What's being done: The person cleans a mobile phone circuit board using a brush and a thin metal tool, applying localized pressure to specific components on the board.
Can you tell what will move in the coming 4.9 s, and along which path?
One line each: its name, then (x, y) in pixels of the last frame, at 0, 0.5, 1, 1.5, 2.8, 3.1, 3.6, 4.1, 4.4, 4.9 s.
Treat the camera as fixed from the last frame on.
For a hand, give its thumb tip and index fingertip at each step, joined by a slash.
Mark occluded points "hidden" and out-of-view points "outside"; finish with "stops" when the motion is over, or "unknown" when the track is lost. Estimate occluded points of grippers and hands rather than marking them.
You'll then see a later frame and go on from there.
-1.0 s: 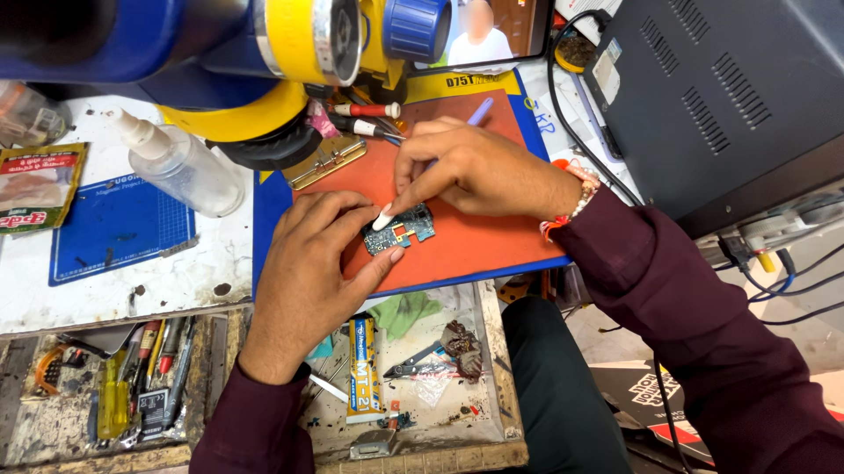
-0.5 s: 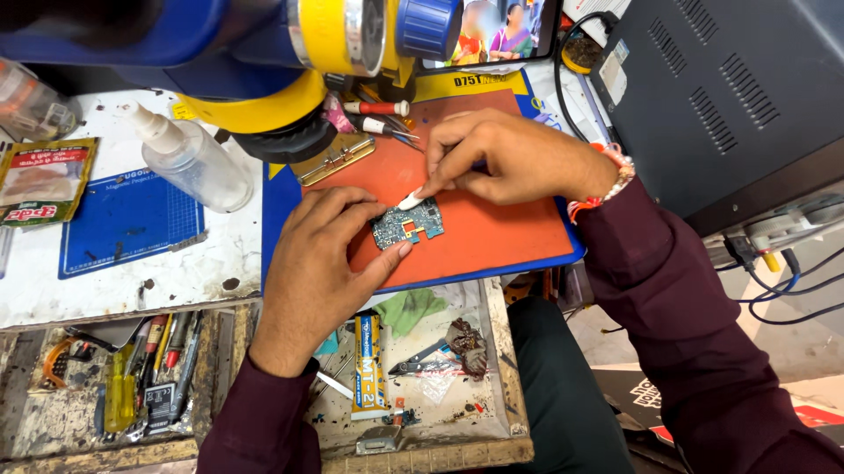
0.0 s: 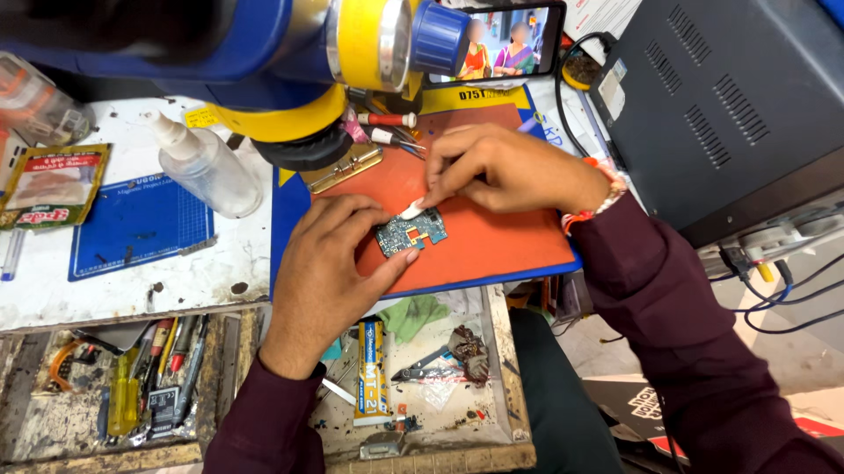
purple toothbrush with white head: (470, 167) (452, 171) (446, 176) (451, 165) (459, 198) stops
small phone circuit board: (410, 233) (413, 233) (400, 235) (395, 224) (405, 239) (402, 230) stops
left hand: (409, 260)/(385, 221) (407, 265)/(377, 234) (400, 264)/(377, 226) (393, 257)/(371, 216) (401, 272)/(383, 245) (419, 305)/(408, 244) (407, 302)/(411, 246) (383, 292)/(412, 246) stops
right hand: (466, 193)/(418, 209) (440, 204)/(410, 214) (435, 208)/(404, 212) (432, 210)/(404, 201) (455, 223)/(409, 217) (452, 219)/(407, 218) (440, 221)/(407, 217) stops

